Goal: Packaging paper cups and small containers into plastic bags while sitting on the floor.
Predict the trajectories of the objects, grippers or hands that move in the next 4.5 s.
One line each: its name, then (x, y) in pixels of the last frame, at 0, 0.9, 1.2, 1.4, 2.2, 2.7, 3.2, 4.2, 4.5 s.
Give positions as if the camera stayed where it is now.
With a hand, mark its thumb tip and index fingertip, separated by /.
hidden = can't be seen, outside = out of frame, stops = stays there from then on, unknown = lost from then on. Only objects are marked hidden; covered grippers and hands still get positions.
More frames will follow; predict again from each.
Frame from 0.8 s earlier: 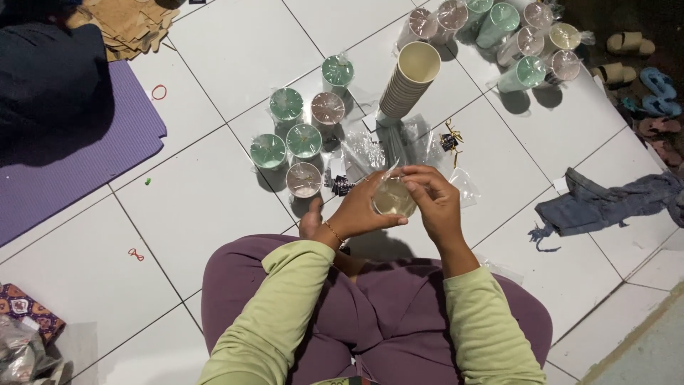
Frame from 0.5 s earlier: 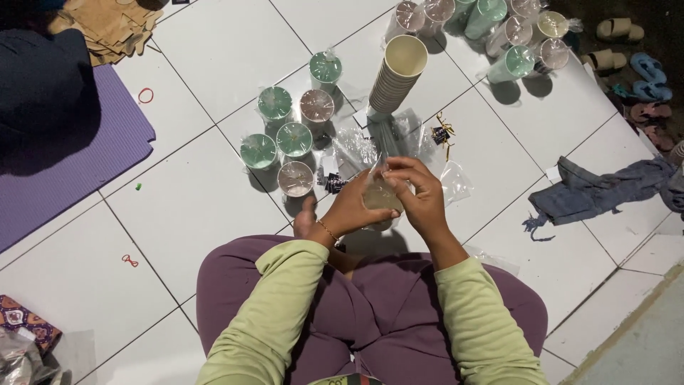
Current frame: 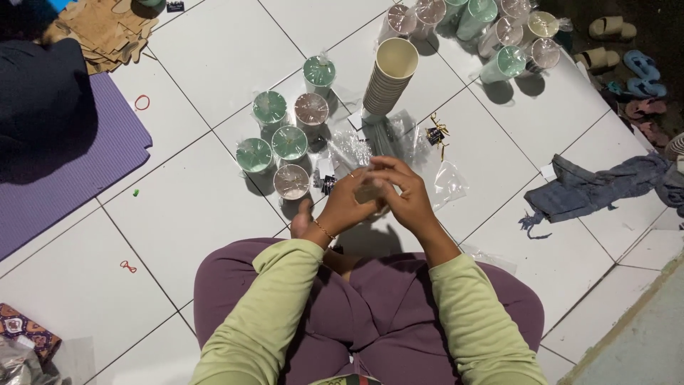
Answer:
cream paper cup in clear plastic bag: (371, 195) (392, 169) (390, 128) (395, 140) (408, 140) (410, 176) (405, 170) (400, 175) (388, 191)
left hand: (383, 204)/(384, 175) (398, 155)/(399, 131) (413, 70)/(410, 82) (411, 73)/(426, 67) (408, 86)/(420, 70) (441, 109)/(391, 126) (429, 79)/(366, 108) (417, 177)/(421, 124) (411, 199)/(424, 158)
right hand: (374, 179)/(365, 173) (398, 139)/(392, 135) (415, 74)/(441, 36) (412, 116)/(437, 45) (378, 176)/(467, 74) (420, 212)/(423, 98) (462, 190)/(425, 110) (425, 219)/(464, 137) (416, 189)/(411, 180)

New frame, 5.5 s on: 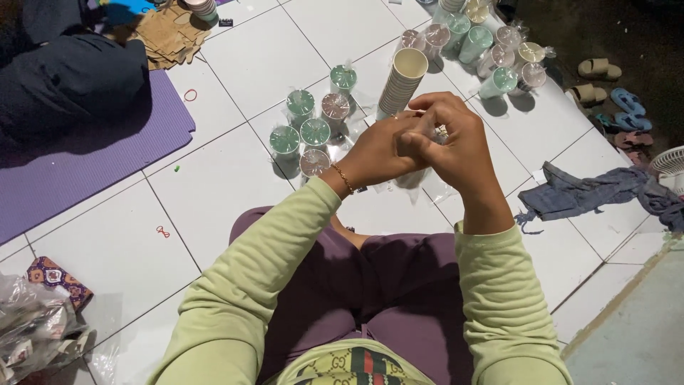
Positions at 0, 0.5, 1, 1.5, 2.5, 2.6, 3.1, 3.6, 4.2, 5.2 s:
cream paper cup in clear plastic bag: (413, 155) (409, 157) (412, 162) (408, 141) (413, 155) (411, 151) (427, 168) (418, 204) (402, 192) (383, 188)
left hand: (429, 162)/(430, 135) (425, 168)/(420, 149) (425, 146)/(422, 155) (402, 102)/(402, 111) (410, 108)/(401, 125) (399, 103)/(392, 125) (426, 150)/(406, 146) (416, 213)/(413, 192) (401, 189)/(398, 182) (376, 184)/(374, 182)
right hand: (402, 135)/(415, 133) (418, 146)/(403, 138) (420, 119)/(409, 105) (390, 169)/(429, 111) (433, 201)/(441, 135) (402, 203)/(444, 135) (458, 172)/(426, 152) (439, 178)/(415, 186) (408, 179)/(393, 182) (438, 134)/(438, 130)

